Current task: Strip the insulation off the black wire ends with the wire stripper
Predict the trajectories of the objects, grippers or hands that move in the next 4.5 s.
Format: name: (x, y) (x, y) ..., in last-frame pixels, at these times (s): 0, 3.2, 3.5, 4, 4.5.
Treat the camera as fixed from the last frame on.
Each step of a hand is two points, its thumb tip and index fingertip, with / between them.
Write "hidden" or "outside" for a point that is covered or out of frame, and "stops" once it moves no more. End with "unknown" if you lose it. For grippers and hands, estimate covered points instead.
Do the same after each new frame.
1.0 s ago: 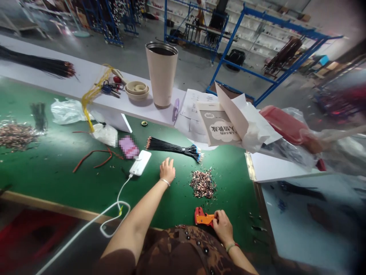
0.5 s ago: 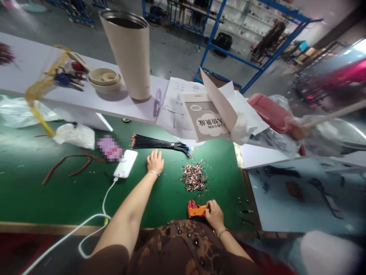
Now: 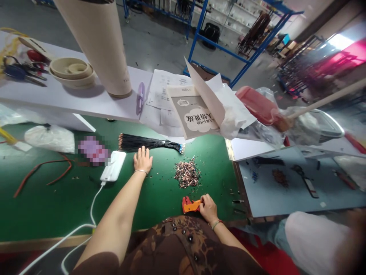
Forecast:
single black wire: hidden hidden hidden (200, 182) (190, 197)
left hand: (151, 157)/(148, 150) (167, 146)/(164, 144) (168, 146)/(163, 144) (190, 161)/(187, 164) (191, 169)/(190, 170)

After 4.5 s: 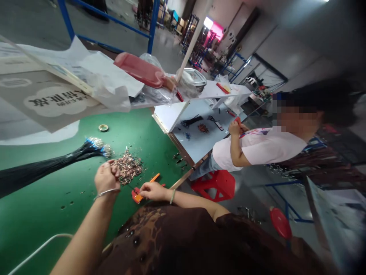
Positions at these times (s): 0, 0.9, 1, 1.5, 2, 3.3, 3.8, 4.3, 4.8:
bundle of black wires: (49, 165) (49, 165) (49, 165) (41, 172) hidden (101, 229) (103, 230) (105, 234) (105, 235)
single black wire: (128, 186) (127, 170) (133, 168) hidden hidden hidden hidden hidden hidden
left hand: (112, 161)/(113, 162) (114, 166)/(116, 168) (94, 165)/(91, 162) (78, 156)/(69, 157) unknown
right hand: (140, 194)/(141, 194) (135, 170)/(136, 173) (140, 167)/(140, 170) (143, 165)/(143, 169) (146, 161)/(145, 163) (131, 180)/(138, 181) (129, 183)/(133, 184) (129, 185)/(133, 186) (129, 187)/(134, 187)

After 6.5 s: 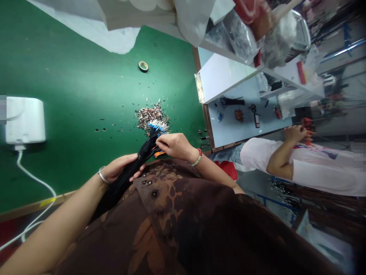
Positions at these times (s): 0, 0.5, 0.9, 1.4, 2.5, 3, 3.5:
bundle of black wires: (129, 170) (129, 171) (128, 172) (124, 170) (124, 168) (121, 167) (66, 79)
left hand: (139, 157)/(143, 163) (140, 157)/(142, 165) (140, 159)/(141, 164) (143, 159)/(144, 155) (144, 164)/(147, 154) (144, 160)/(146, 151) (110, 88)/(110, 77)
right hand: (158, 143)/(159, 145) (165, 137)/(167, 140) (166, 134)/(170, 138) (167, 137)/(171, 140) (161, 143)/(163, 144) (168, 135)/(168, 136) (184, 133)/(181, 134)

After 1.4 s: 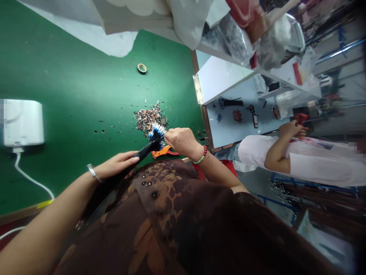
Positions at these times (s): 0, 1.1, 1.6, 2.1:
bundle of black wires: (124, 171) (123, 169) (120, 168) (65, 81)
left hand: (142, 160)/(144, 156) (143, 165)/(146, 155) (143, 161)/(145, 152) (109, 89)/(110, 79)
right hand: (166, 138)/(170, 141) (161, 144)/(162, 145) (167, 136)/(168, 137) (183, 134)/(180, 134)

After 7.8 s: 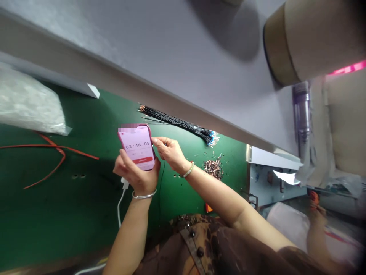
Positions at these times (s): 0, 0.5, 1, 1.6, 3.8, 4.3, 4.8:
pink smartphone: (137, 147) (134, 147) (134, 147) (131, 147) hidden (107, 127) (107, 129)
single black wire: (162, 174) (161, 175) (161, 175) (160, 175) hidden (187, 205) (228, 225)

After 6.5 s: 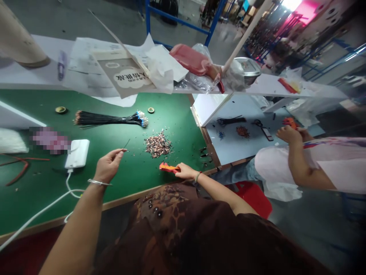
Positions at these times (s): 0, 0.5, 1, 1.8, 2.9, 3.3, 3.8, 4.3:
orange and red wire stripper: (170, 168) (164, 160) (167, 155) (174, 155) stops
single black wire: (124, 148) (146, 153) (148, 154) (153, 152) (160, 155) (161, 154) (129, 169) hidden
left hand: (124, 154)/(126, 153) (147, 156)/(149, 154) (149, 154)/(150, 155) (152, 154)/(153, 151) (160, 158)/(159, 160) (162, 157)/(162, 159) (164, 157)/(163, 159) (166, 157)/(166, 158)
right hand: (176, 175)/(176, 172) (171, 170)/(162, 166) (170, 162)/(162, 161) (177, 167)/(168, 158) (166, 165)/(164, 156) (164, 165)/(164, 158) (165, 161)/(166, 158) (166, 159)/(170, 161)

